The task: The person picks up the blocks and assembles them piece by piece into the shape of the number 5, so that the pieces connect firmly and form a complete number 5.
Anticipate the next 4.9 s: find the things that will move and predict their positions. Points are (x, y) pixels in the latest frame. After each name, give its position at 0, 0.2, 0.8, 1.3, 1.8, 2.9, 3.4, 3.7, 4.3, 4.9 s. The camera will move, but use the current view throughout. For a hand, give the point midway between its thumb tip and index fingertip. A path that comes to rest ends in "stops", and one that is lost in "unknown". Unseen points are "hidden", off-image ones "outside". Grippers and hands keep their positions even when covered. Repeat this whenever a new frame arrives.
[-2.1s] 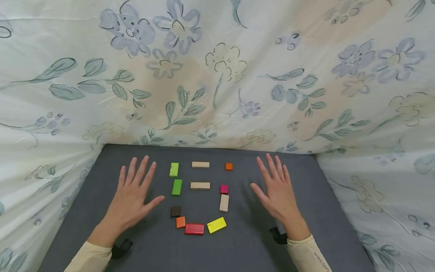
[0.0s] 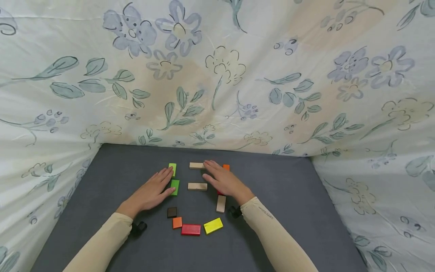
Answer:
lime green block: (173, 169) (173, 169) (174, 169) (177, 168) hidden (186, 167) (187, 166) (187, 164) (186, 164) hidden

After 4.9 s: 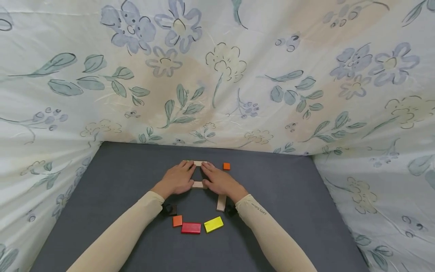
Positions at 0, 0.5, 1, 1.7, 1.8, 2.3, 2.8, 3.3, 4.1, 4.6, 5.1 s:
orange cube: (226, 166) (226, 166) (226, 167) (226, 166) (226, 166) (224, 165) (217, 164) (213, 165) (209, 164) stops
right hand: (203, 173) (223, 162) (230, 165) (226, 166) (226, 167) (225, 167) (218, 166) (213, 167) (210, 165) stops

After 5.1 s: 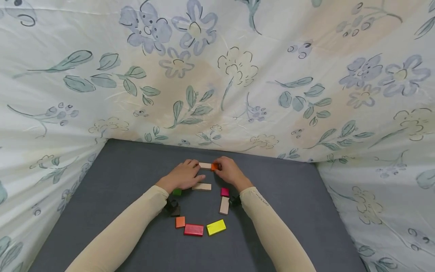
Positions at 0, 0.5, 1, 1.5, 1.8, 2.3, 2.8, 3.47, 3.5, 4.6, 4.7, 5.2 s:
green block: (177, 191) (177, 191) (177, 191) (177, 191) (180, 188) (181, 188) (186, 186) (187, 185) stops
left hand: (203, 173) (204, 173) (198, 174) (180, 196) (178, 201) (182, 201) (187, 200) (189, 200) stops
right hand: (214, 168) (215, 168) (218, 166) (214, 179) (209, 187) (207, 189) (209, 188) (208, 191) stops

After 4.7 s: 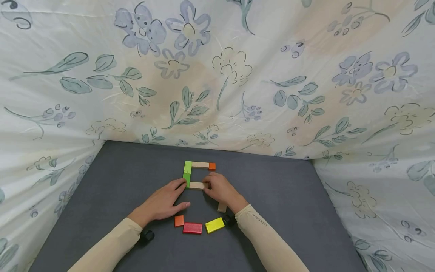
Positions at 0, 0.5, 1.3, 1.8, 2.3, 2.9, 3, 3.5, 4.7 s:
right hand: (203, 187) (203, 187) (203, 188) (203, 188) (206, 184) (223, 185) (223, 187) (224, 191) (216, 187)

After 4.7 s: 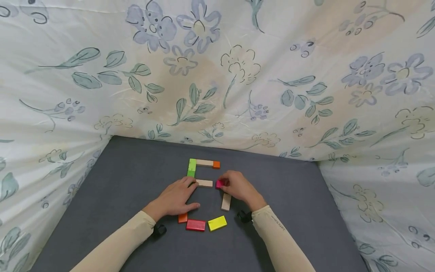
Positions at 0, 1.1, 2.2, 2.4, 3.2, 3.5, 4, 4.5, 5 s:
wide natural wood block: (226, 202) (226, 202) (226, 202) (226, 202) (226, 200) (226, 200) (224, 199) (218, 198) (217, 196)
right hand: (221, 186) (217, 186) (226, 183) (231, 187) (230, 203) (229, 203) (227, 202) (221, 201) (219, 199)

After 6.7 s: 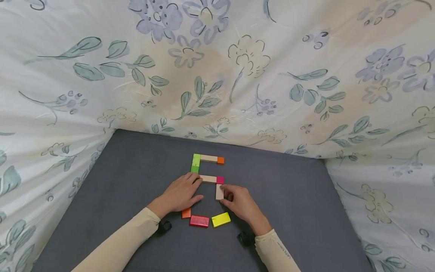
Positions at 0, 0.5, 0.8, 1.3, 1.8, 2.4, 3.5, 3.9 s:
left hand: (204, 190) (204, 190) (204, 190) (204, 189) (205, 187) (215, 211) (222, 224) (219, 225)
right hand: (221, 196) (221, 195) (225, 195) (230, 195) stops

